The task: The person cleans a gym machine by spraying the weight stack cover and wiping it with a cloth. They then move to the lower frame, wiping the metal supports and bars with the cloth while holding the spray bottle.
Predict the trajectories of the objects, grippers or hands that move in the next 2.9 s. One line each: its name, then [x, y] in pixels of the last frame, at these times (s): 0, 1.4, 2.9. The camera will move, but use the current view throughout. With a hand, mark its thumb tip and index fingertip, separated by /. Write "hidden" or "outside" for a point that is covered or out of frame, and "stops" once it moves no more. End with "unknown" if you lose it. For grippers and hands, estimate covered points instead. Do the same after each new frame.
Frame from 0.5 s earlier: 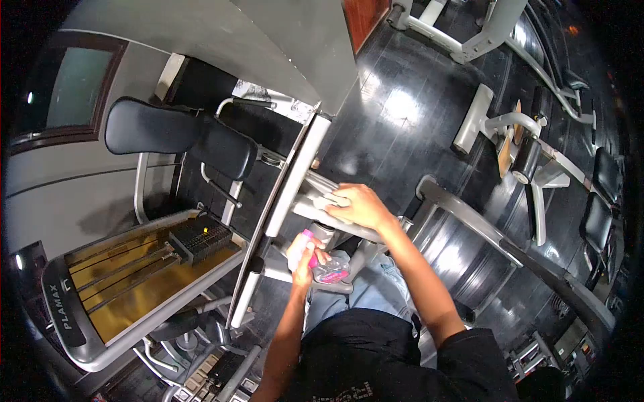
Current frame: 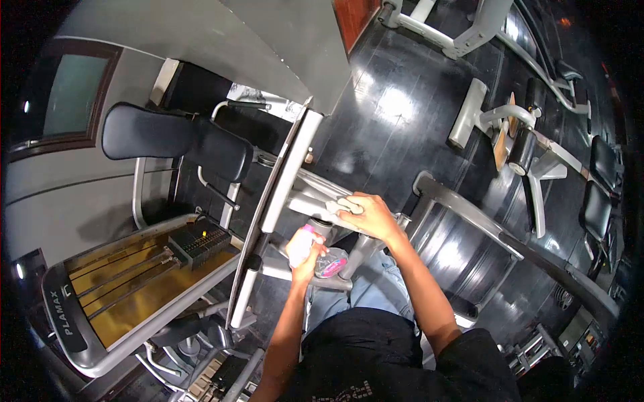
clear spray bottle with pink and white trigger: [322, 257] [322, 260] [333, 290]
pale cleaning cloth: [344, 207] [381, 222] [382, 254]
left hand: [319, 236]/[318, 236] [315, 235]/[317, 235] [336, 252]/[340, 251]
right hand: [340, 212]/[344, 202] [378, 227]/[382, 219] [396, 237]/[392, 231]

